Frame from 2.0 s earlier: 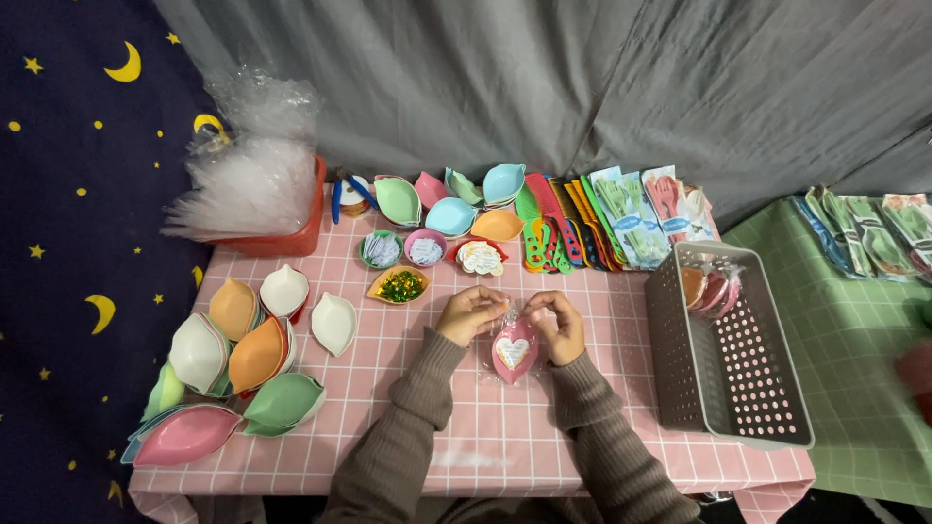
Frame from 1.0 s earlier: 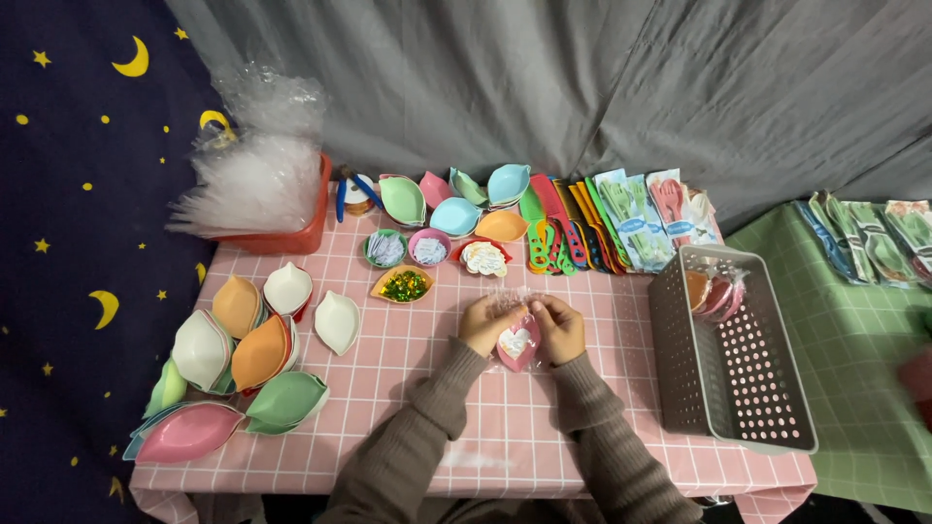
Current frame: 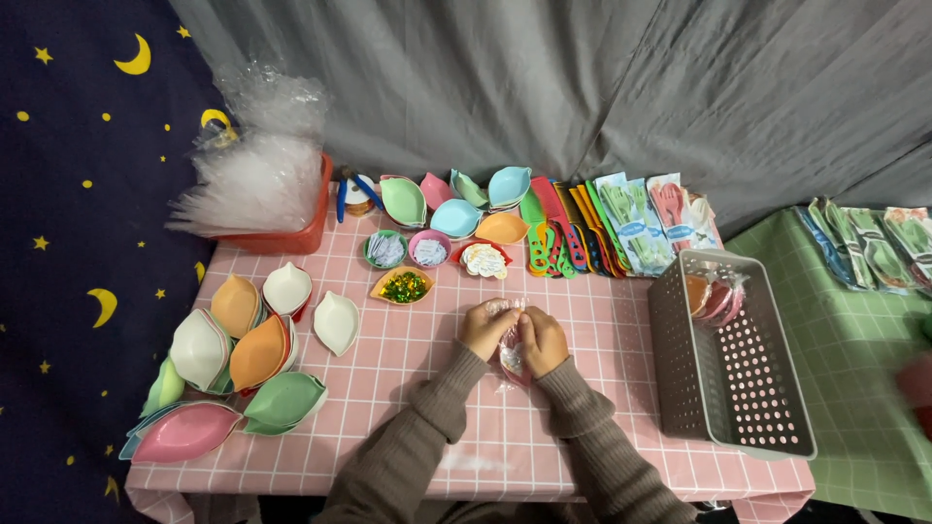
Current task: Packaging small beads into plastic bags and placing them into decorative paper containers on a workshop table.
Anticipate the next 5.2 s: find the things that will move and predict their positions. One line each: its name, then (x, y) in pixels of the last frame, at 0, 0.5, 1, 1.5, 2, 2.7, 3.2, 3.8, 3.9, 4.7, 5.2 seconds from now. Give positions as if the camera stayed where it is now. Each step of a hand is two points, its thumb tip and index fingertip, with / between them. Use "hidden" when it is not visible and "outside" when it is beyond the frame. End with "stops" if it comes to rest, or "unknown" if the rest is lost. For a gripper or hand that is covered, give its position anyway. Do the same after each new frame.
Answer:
pink leaf dish with heart card in clear bag: (513, 354) (509, 352) (511, 354) (510, 361) (506, 362) (504, 359) (506, 353) (507, 361) (507, 363) (512, 375) (512, 373)
left hand: (521, 312)/(518, 307) (521, 310)/(518, 305) (522, 313)/(515, 304) (518, 314)/(518, 306) (514, 310)/(514, 301) (514, 314)/(513, 306) (518, 315)/(520, 305) (507, 320)/(509, 304) (507, 322)/(509, 305) (509, 328)/(510, 316) (498, 322)/(501, 304)
right hand: (522, 314)/(515, 321) (517, 317)/(513, 321) (521, 316)/(517, 319) (514, 320)/(518, 326) (513, 322)/(517, 330) (515, 320)/(517, 325) (522, 317)/(520, 318) (506, 328)/(511, 324) (505, 329)/(509, 326) (498, 340)/(500, 340) (507, 332)/(502, 331)

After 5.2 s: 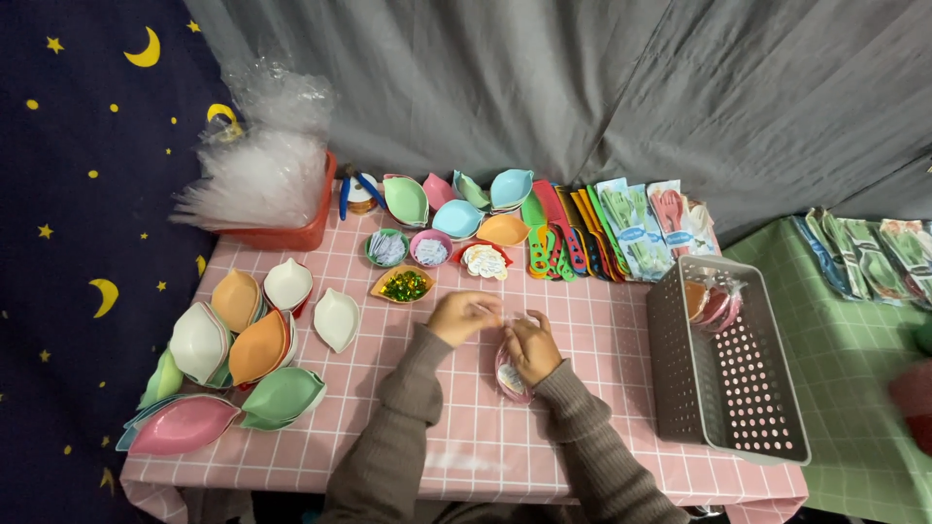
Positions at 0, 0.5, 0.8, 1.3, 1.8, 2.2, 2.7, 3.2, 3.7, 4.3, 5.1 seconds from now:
small metallic twist tie: hidden hidden hidden hidden hidden hidden hidden hidden hidden (395, 281) (514, 310)
left hand: (499, 321)/(502, 303) (412, 295)/(421, 292) (420, 291)/(422, 291) (402, 285)/(405, 284) (411, 281)/(412, 280) (395, 282)/(402, 284) (386, 286)/(393, 280) (384, 279)/(392, 277) (390, 275)/(392, 281) (402, 272)/(404, 270) (507, 315)/(511, 310)

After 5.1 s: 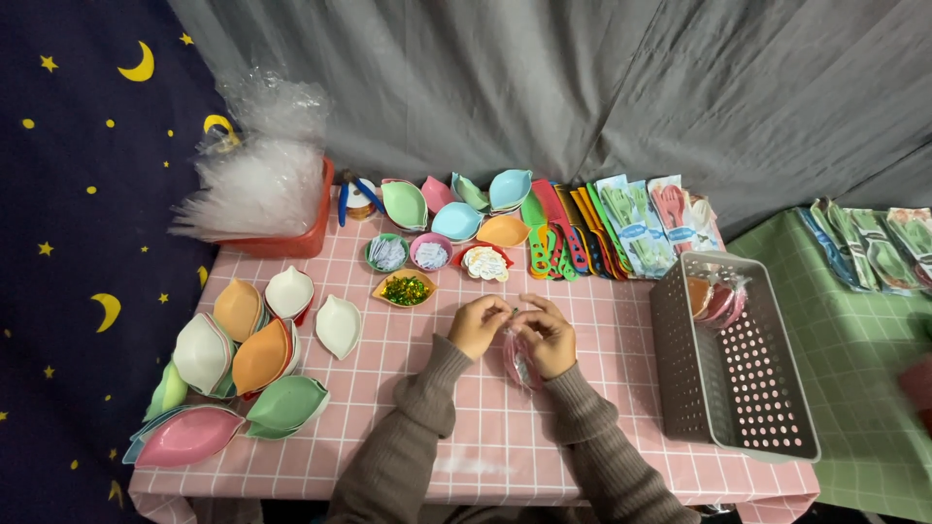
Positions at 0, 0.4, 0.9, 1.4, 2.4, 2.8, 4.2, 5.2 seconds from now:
left hand: (507, 316)/(512, 310) (509, 316)/(514, 310) (520, 334)/(525, 314) (513, 326)/(515, 319) (512, 315)/(512, 303) stops

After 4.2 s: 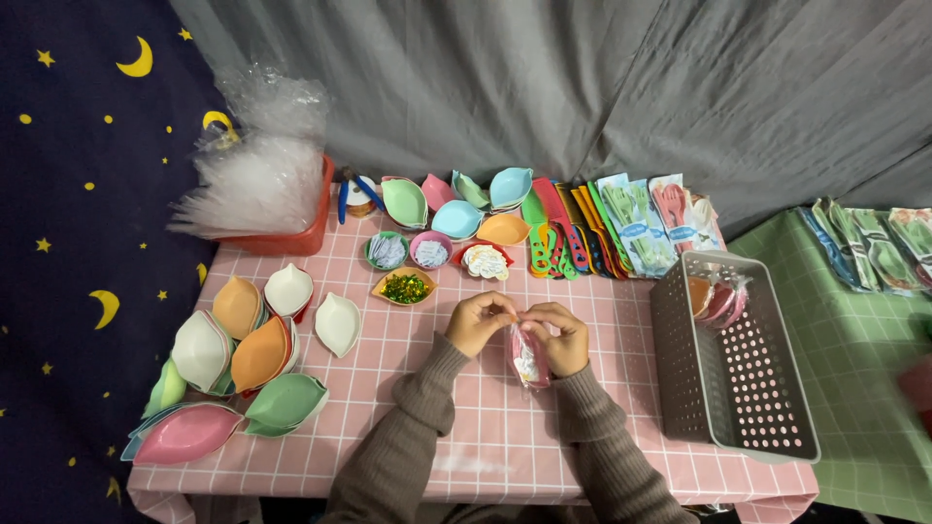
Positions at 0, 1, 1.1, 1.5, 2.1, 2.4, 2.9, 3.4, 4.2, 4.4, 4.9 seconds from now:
pink leaf dish with heart card in clear bag: (526, 355) (522, 363) (519, 363) (504, 364) (503, 356) (512, 349) (515, 349) (514, 346) (527, 351) stops
left hand: (518, 316)/(516, 312) (519, 316)/(516, 310) (519, 316)/(516, 309) (520, 320)/(515, 303) (508, 308)/(507, 301) (519, 325)/(520, 305) (521, 321)/(522, 306) (519, 315)/(523, 310) (526, 329)/(535, 314) (522, 322)/(532, 311) (512, 319)/(519, 306)
right hand: (518, 324)/(521, 316) (522, 323)/(521, 323) (520, 325)/(519, 325) (513, 331)/(520, 316) (515, 325)/(517, 320) (521, 322)/(525, 317) (521, 320)/(527, 318) (526, 317)/(528, 319) (538, 315)/(542, 305) (534, 313)/(551, 292) (527, 319)/(556, 284)

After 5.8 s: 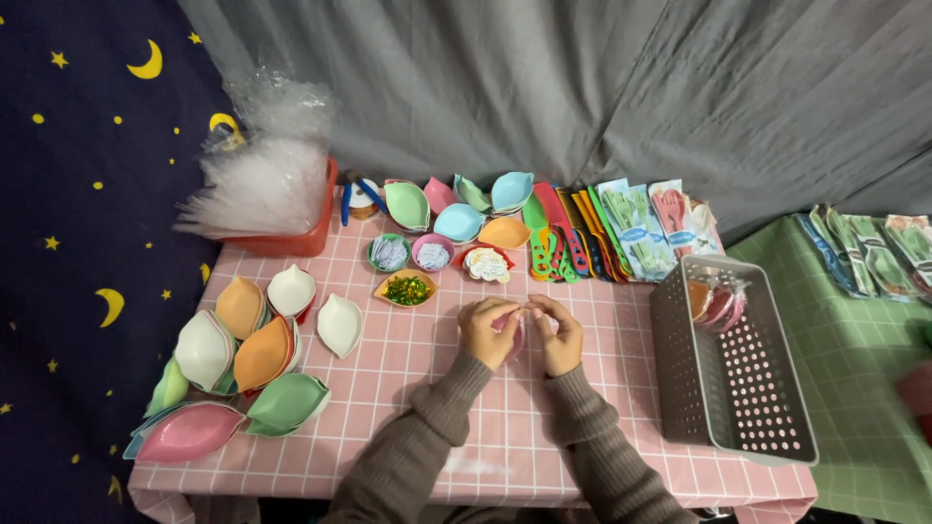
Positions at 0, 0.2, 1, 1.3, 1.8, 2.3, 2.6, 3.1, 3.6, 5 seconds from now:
pink leaf dish with heart card in clear bag: (518, 335) (520, 337) (521, 345) (522, 346) (512, 349) stops

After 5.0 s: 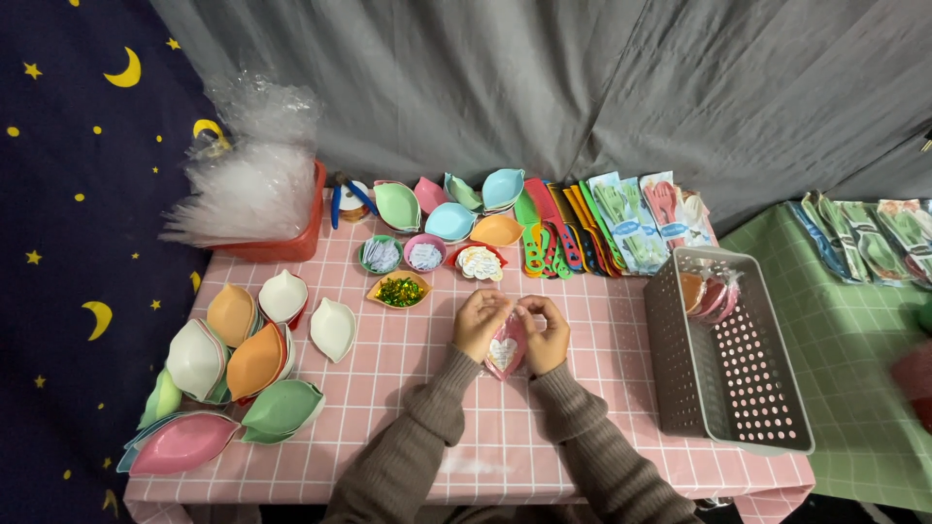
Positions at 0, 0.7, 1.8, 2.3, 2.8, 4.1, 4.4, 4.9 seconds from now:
pink leaf dish with heart card in clear bag: (505, 346) (479, 317) (506, 297) (525, 294) (530, 294) (509, 293) (499, 298) (476, 284)
left hand: (510, 304)/(501, 293) (457, 280)/(453, 278) (491, 291)/(495, 281) (489, 293)/(495, 293) (498, 300)/(499, 308) (500, 292)/(500, 277) (510, 312)/(494, 287) (478, 288)/(465, 277)
right hand: (516, 304)/(519, 303) (508, 317)/(508, 315) (537, 295)/(532, 288) (534, 298)/(547, 279) (539, 296)/(553, 278) (521, 306)/(528, 283) (509, 322)/(521, 281) (525, 307)/(530, 287)

